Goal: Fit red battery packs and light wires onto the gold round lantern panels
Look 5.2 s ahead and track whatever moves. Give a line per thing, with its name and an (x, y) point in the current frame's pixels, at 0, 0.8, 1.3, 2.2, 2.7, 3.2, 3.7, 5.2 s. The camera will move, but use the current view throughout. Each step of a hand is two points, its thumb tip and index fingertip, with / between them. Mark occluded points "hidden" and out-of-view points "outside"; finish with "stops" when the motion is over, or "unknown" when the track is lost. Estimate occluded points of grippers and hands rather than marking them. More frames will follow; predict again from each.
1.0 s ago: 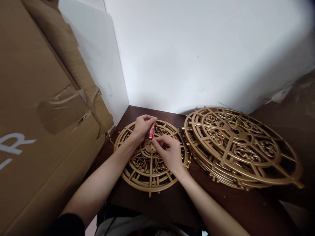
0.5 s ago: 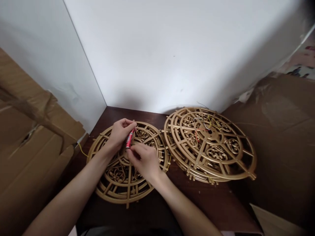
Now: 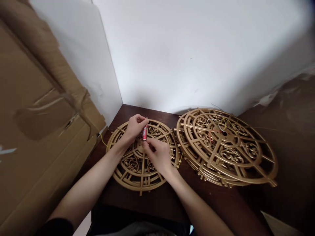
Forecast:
red battery: (145, 132) (139, 135) (137, 135) (137, 137) (137, 131) (138, 138) (138, 139) (133, 134)
thin light wire leads: (144, 142) (141, 143) (140, 143) (139, 145) (139, 145) (139, 145) (139, 146) (143, 133)
left hand: (149, 121)/(146, 121) (142, 121)/(139, 122) (138, 121)/(135, 122) (138, 121)/(135, 123) (137, 119)/(134, 121) (141, 122)/(137, 124) (140, 122)/(137, 123) (132, 116)/(132, 116)
right hand: (145, 143)/(143, 147) (142, 148)/(141, 151) (140, 150)/(139, 152) (139, 149)/(143, 155) (138, 151)/(140, 156) (138, 152)/(139, 155) (138, 151)/(142, 155) (152, 146)/(144, 142)

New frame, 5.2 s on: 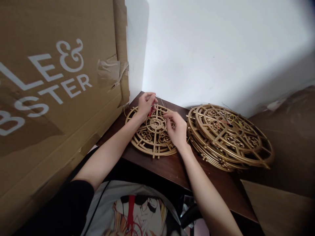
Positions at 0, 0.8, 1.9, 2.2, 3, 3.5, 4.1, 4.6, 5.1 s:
red battery: (151, 111) (148, 109) (152, 116) (156, 113) (160, 109) stops
thin light wire leads: (162, 109) (154, 118) (170, 111) stops
left hand: (155, 95)/(154, 95) (148, 95)/(145, 94) (169, 108)/(170, 109) (169, 109)/(170, 109) (172, 112)/(170, 110) stops
right hand: (168, 119)/(163, 114) (154, 121)/(155, 124) (171, 112)/(171, 115) (170, 113)/(169, 116) (170, 115)/(167, 115) (172, 113)/(171, 115) stops

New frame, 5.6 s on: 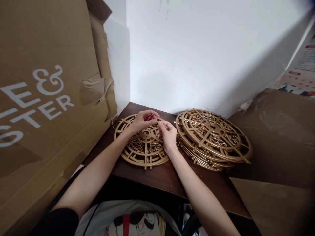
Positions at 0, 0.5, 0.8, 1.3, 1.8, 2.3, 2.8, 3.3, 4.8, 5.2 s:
left hand: (159, 121)/(160, 118) (157, 116)/(157, 115) (156, 116)/(157, 116) (156, 113)/(156, 119) (158, 119)/(155, 124) (161, 120)/(158, 124) (159, 118)/(159, 117) (161, 120)/(159, 118) stops
right hand: (159, 122)/(159, 124) (159, 122)/(159, 124) (159, 122)/(159, 124) (159, 122)/(159, 124) (158, 123)/(158, 123) (161, 122)/(161, 123) (163, 121)/(163, 121) (163, 120)/(162, 121) (161, 122)/(161, 121) (164, 121)/(166, 118)

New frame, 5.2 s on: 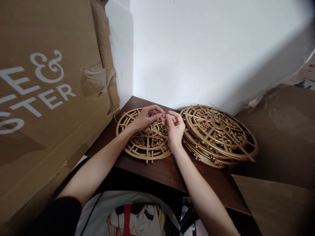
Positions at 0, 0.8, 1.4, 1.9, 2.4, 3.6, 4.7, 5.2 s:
red battery: hidden (150, 119) (147, 114) (148, 115) (148, 115) (142, 124) (146, 113) (139, 124)
thin light wire leads: (164, 115) (161, 113) (149, 124) (149, 124) (149, 124) (163, 117) (157, 103) (148, 99)
left hand: (163, 116)/(164, 114) (157, 107)/(155, 106) (147, 102)/(146, 103) (148, 103)/(147, 104) (149, 104)/(148, 106) (159, 112)/(161, 115) (159, 111)/(159, 114) (153, 106)/(153, 109)
right hand: (167, 116)/(169, 113) (164, 117)/(163, 118) (150, 125)/(150, 128) (150, 126)/(150, 128) (150, 126)/(151, 128) (173, 115)/(175, 114) (146, 131)/(141, 130) (145, 131)/(141, 129)

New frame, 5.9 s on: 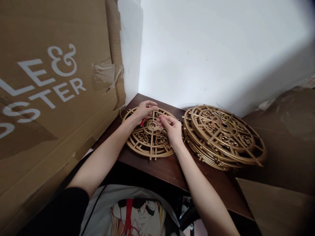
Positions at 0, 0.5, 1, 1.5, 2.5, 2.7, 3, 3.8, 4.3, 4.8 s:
red battery: (144, 121) (146, 122) (147, 120) (147, 119) hidden hidden hidden (148, 123) (150, 119) (151, 117)
thin light wire leads: (159, 116) (163, 115) (163, 114) (164, 114) (164, 114) (164, 115) (164, 115) (163, 116) (145, 129) (147, 126)
left hand: (160, 108)/(157, 106) (166, 113)/(163, 115) (166, 114)/(163, 116) (166, 114)/(162, 115) (165, 116)/(166, 114) (165, 115)/(166, 115) (165, 116)/(168, 115) (165, 116)/(165, 115) (158, 108)/(158, 108) (157, 106)/(155, 107)
right hand: (160, 118)/(159, 117) (162, 117)/(160, 118) (162, 117)/(162, 117) (163, 117)/(164, 117) (164, 116)/(164, 118) (165, 117)/(164, 118) (164, 117)/(164, 119) (162, 117)/(163, 119) (147, 130)/(146, 132) (149, 128)/(149, 129)

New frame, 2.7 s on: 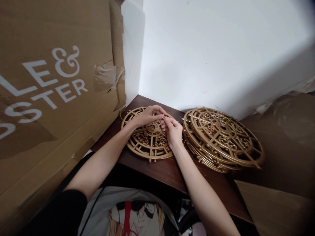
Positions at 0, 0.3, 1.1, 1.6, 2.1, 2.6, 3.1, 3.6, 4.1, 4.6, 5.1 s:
red battery: hidden hidden (149, 124) (150, 121) (151, 119) (152, 119) (152, 120) (152, 121) (149, 122) (154, 115) (149, 114)
thin light wire leads: (164, 117) (165, 117) (163, 118) (145, 130) (147, 128) (149, 127) (150, 128) (150, 130) (160, 118) (164, 117) (160, 117)
left hand: (165, 117)/(166, 117) (165, 118)/(168, 116) (165, 117)/(165, 117) (158, 110)/(158, 110) (157, 108)/(155, 108) (156, 108)/(155, 109) (157, 111)/(154, 110) (156, 112)/(154, 112) (162, 113)/(161, 112) (161, 116)/(161, 120) (157, 119)/(153, 123)
right hand: (165, 119)/(164, 120) (164, 119)/(164, 121) (162, 119)/(163, 120) (147, 132)/(146, 133) (150, 130)/(149, 131) (151, 129)/(151, 130) (151, 129)/(152, 133) (150, 130)/(152, 135) (160, 120)/(156, 123) (167, 116)/(162, 118) (164, 118)/(163, 115)

